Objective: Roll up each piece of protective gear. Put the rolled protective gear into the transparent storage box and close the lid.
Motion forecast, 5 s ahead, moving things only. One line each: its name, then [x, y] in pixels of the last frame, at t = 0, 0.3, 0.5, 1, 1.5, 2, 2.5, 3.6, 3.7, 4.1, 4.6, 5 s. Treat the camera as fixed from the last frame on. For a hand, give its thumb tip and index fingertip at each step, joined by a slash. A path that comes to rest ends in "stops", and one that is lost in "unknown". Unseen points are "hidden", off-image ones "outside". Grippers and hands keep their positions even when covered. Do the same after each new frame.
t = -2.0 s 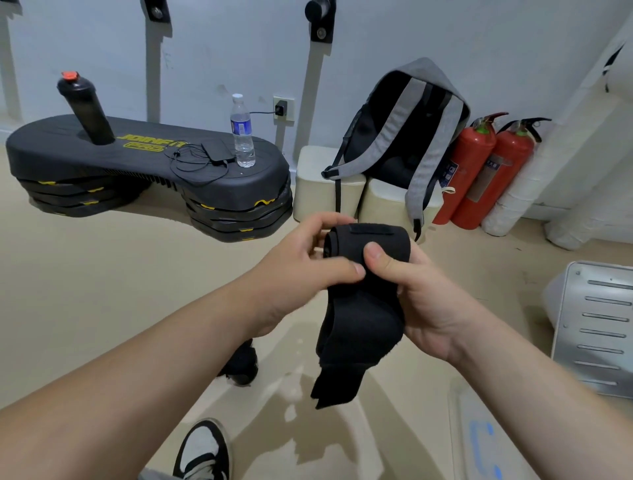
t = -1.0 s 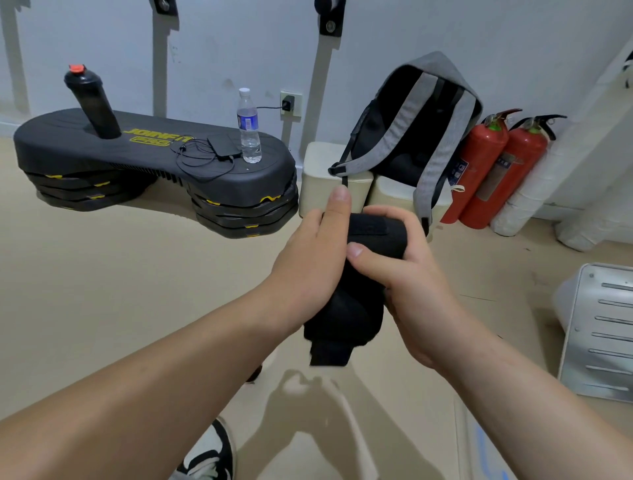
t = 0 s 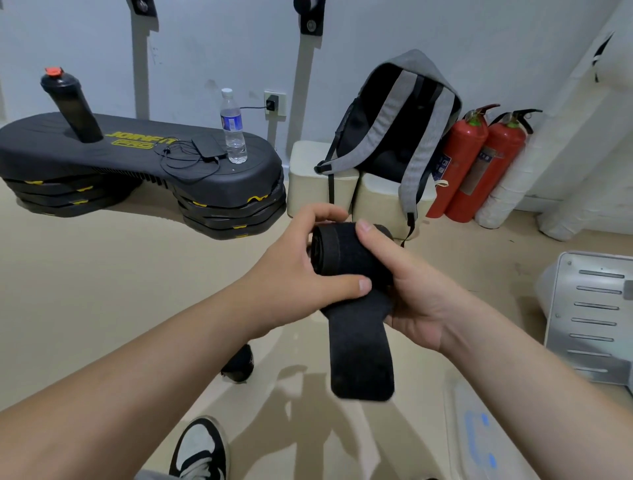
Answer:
black wrist wrap with white logo: [353, 269] [347, 266] [342, 261] [336, 264] [340, 261] [341, 261] [349, 314] [275, 370] [272, 376] [277, 374] [266, 379] [266, 379]
left hand: [364, 284]/[349, 220] [346, 215]/[347, 241] [354, 225]/[347, 242] [340, 231]/[329, 233] [353, 259]/[326, 230] [349, 248]/[349, 244] [373, 324]/[362, 311] [289, 375]/[269, 358] [282, 384]/[266, 361] [276, 375]/[267, 361] [424, 413]/[420, 411] [443, 463]/[453, 456]
right hand: [358, 222]/[328, 239] [350, 241]/[344, 227] [337, 271]/[346, 233] [346, 288]/[340, 222] [352, 232]/[329, 253] [350, 275]/[343, 240] [369, 369]/[347, 301] [295, 388]/[303, 379] [292, 391]/[296, 390] [321, 396]/[320, 401] [468, 424]/[497, 414] [467, 424]/[472, 412]

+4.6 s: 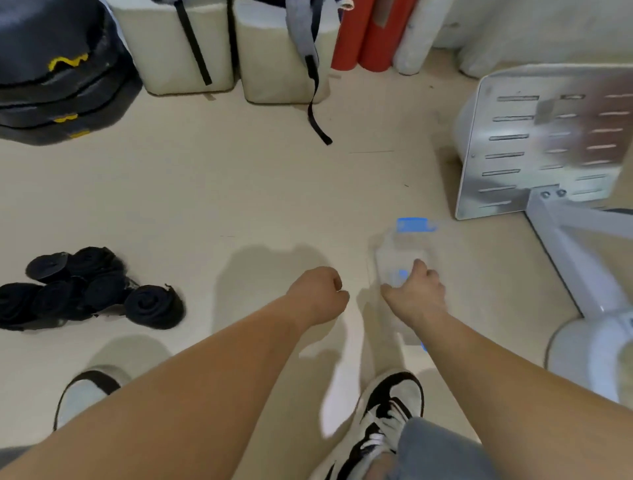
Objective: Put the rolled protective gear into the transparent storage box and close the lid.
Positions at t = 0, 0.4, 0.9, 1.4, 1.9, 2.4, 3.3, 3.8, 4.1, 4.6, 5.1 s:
black wrist wrap with white logo: [154, 307] [154, 307] [154, 307] [154, 307] [167, 300] [152, 310] [271, 250] [287, 252] [289, 255] [299, 246] [299, 246]
rolled black wrap: [105, 291] [105, 291] [105, 291] [105, 291] [105, 291] [107, 285] [218, 225] [264, 254] [273, 258] [258, 255] [258, 242]
transparent storage box with blue latches: [419, 277] [422, 280] [399, 280] [294, 285] [272, 285] stops
transparent lid with blue handle: [405, 284] [405, 287] [384, 287] [285, 295] [268, 294] stops
left hand: [341, 289]/[338, 288] [366, 327]/[377, 316] [350, 319]/[352, 309] [242, 337]/[252, 331] [138, 304]/[147, 304] [92, 308]/[103, 271] [224, 211]/[211, 219] [265, 269]/[266, 255] [269, 261]/[271, 238] [242, 256]/[241, 219] [242, 260]/[240, 223]
right hand: [386, 287]/[414, 268] [387, 286]/[392, 272] [360, 286]/[364, 273] [231, 293]/[250, 289] [153, 311]/[154, 299] [135, 329]/[142, 293] [252, 267]/[265, 236] [282, 259]/[286, 242] [295, 277]/[298, 257] [255, 262]/[259, 237] [257, 265]/[268, 290]

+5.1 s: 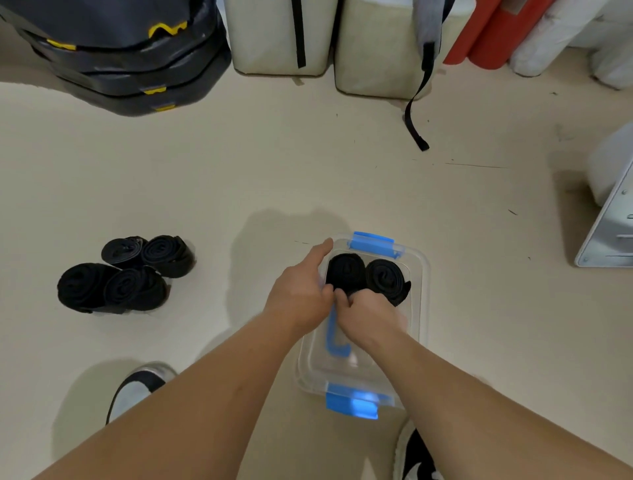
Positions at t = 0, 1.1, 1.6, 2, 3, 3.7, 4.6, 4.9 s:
rolled black wrap: [168, 255] [168, 255] [169, 255] [194, 263] [145, 275] hidden [307, 250] [414, 316]
small rolled black-grey wrap: [124, 250] [124, 250] [124, 250] [124, 250] [113, 257] [129, 252] [287, 246] [376, 293]
rolled black wrap: [135, 289] [145, 284] [160, 277] [190, 297] [162, 296] [168, 304] [248, 262] [292, 287]
rolled black wrap: [85, 287] [79, 279] [108, 270] [138, 281] [106, 291] [115, 291] [194, 252] [248, 256]
left hand: [327, 282]/[329, 237] [142, 311]/[101, 264] [160, 284]/[123, 267] [180, 300]/[164, 287] [151, 300]/[140, 288] [155, 311]/[144, 284] [257, 282]/[233, 267] [308, 330]/[288, 287]
right hand: [340, 289]/[346, 318] [148, 284]/[153, 258] [175, 277]/[159, 235] [201, 274]/[190, 247] [140, 264]/[124, 249] [130, 263]/[124, 235] [304, 254]/[289, 220] [386, 302]/[366, 270]

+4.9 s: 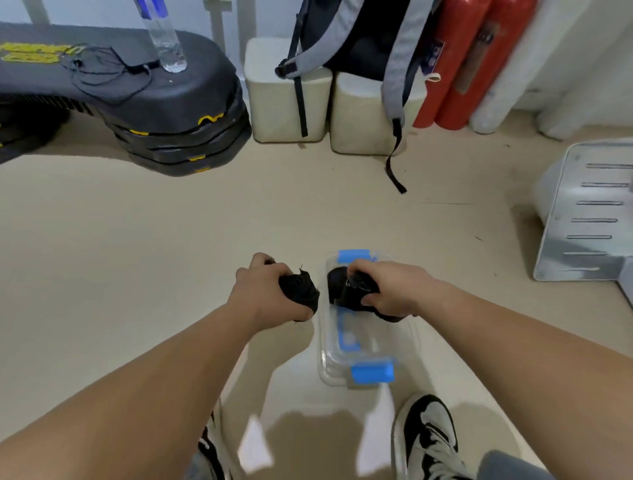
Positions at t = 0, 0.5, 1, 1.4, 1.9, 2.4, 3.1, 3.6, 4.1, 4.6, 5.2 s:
rolled black wrap: [381, 299] hidden hidden hidden [376, 315] stops
small rolled black-grey wrap: [358, 289] hidden hidden hidden [346, 307] stops
rolled black wrap: [300, 290] [338, 309] [390, 324] [390, 342] [386, 348] [380, 351] [370, 347] [373, 345] [372, 346] [372, 349] [365, 353]
rolled black wrap: [269, 265] [317, 277] [345, 319] [368, 352] [359, 352] [358, 350] [356, 348] hidden hidden hidden hidden
left hand: [310, 312]/[297, 285] [346, 334]/[341, 301] [404, 352]/[383, 324] [407, 337]/[380, 331] [355, 343]/[356, 325] [349, 333]/[350, 332] [349, 347]/[355, 333] [351, 357]/[365, 336] [364, 344]/[372, 303] stops
right hand: [366, 296]/[351, 274] [357, 315]/[344, 299] [402, 290]/[400, 282] [378, 305]/[385, 328] [366, 342]/[372, 333] [377, 339]/[378, 340] [362, 358]/[369, 337] [367, 347]/[373, 334] [367, 354]/[371, 344] [359, 361]/[368, 345] [373, 353]/[364, 342]

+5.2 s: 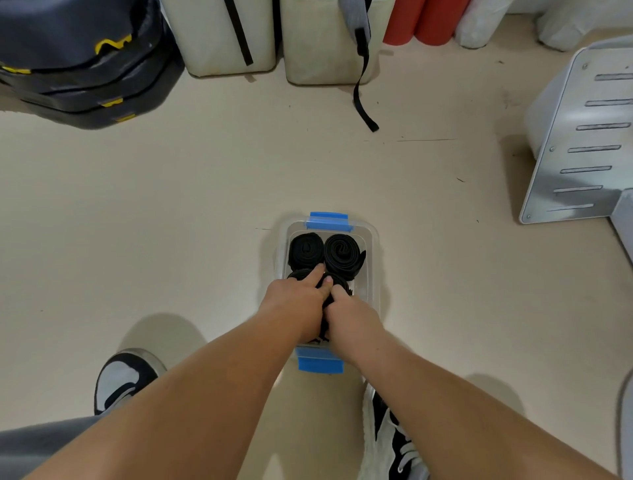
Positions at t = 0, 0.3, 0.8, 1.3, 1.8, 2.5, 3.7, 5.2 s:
rolled black wrap: [327, 325] [331, 327] [243, 318] stops
transparent storage box with blue latches: [325, 290] [325, 290] [323, 296] [216, 294] [212, 285] [234, 285] [252, 316] [291, 261]
transparent lid with blue handle: hidden hidden hidden [312, 299] [313, 293] [321, 202] [253, 310] [290, 255]
left hand: [322, 314]/[333, 269] [324, 315]/[334, 276] [272, 329]/[273, 316] [176, 338]/[179, 322] [168, 333]/[156, 290] [195, 318]/[175, 283] [205, 353]/[186, 336] [255, 299]/[258, 296]
right hand: [336, 324]/[327, 312] [336, 341]/[338, 328] [359, 302]/[378, 252] [314, 323]/[308, 315] [273, 337]/[285, 335] [319, 236]/[325, 256] [266, 355]/[282, 379] [288, 290]/[289, 315]

